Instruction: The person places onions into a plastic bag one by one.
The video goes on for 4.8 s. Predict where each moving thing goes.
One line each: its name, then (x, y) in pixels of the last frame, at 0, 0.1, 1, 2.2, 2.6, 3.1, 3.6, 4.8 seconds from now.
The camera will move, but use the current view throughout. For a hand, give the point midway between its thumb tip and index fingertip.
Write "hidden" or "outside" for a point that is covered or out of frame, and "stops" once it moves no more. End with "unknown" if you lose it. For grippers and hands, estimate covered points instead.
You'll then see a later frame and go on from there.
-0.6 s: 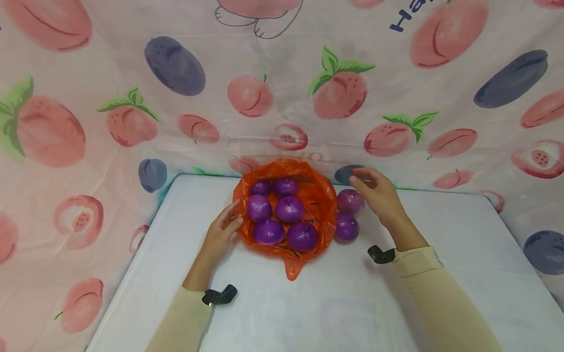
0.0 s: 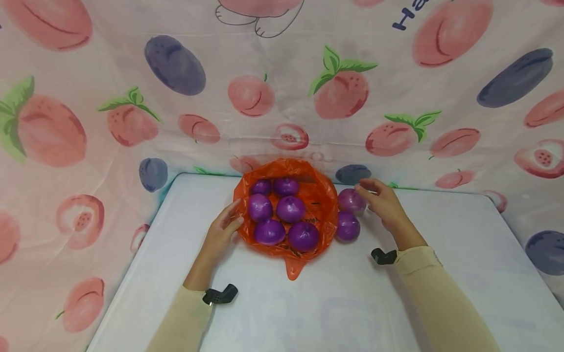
pale pinkish-purple onion: (352, 201) (352, 201) (351, 200) (351, 199) (352, 199) (352, 199) (357, 193) (311, 177)
right hand: (359, 183) (359, 185) (353, 195) (356, 193) (356, 193) (355, 193) (361, 188) (316, 170)

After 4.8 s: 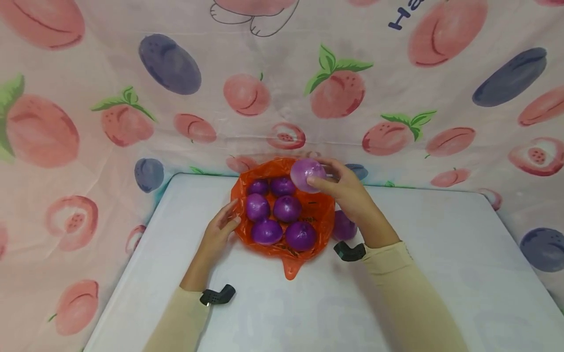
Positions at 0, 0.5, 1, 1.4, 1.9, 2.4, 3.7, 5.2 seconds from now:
pale pinkish-purple onion: (308, 176) (284, 183) (271, 191) (271, 191) (276, 194) (278, 196) (279, 203) (281, 203)
right hand: (312, 169) (286, 178) (274, 185) (275, 186) (279, 188) (280, 190) (279, 193) (297, 177)

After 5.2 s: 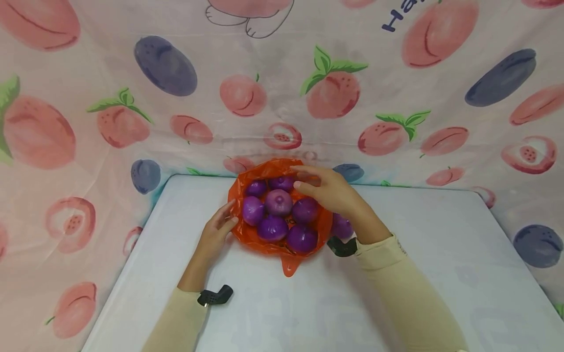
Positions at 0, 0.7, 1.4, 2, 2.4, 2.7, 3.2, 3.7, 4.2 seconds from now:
right hand: (294, 177) (334, 170) (347, 188) (343, 206) (343, 212) (341, 217) stops

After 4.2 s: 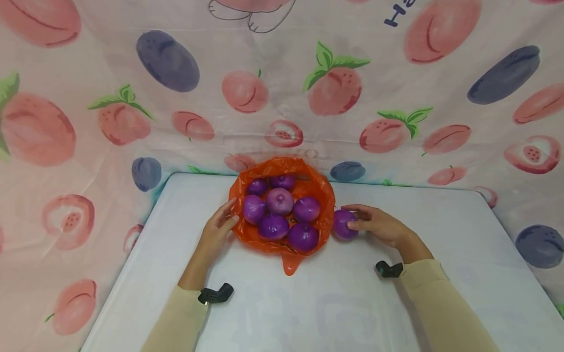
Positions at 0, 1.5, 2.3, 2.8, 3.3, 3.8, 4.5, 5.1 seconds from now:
deep purple onion: (345, 224) (313, 193) (280, 192) (279, 195) (279, 199) (281, 203) (285, 211) (284, 215)
right hand: (345, 216) (314, 183) (282, 183) (279, 187) (280, 191) (280, 196) (283, 205) (283, 208)

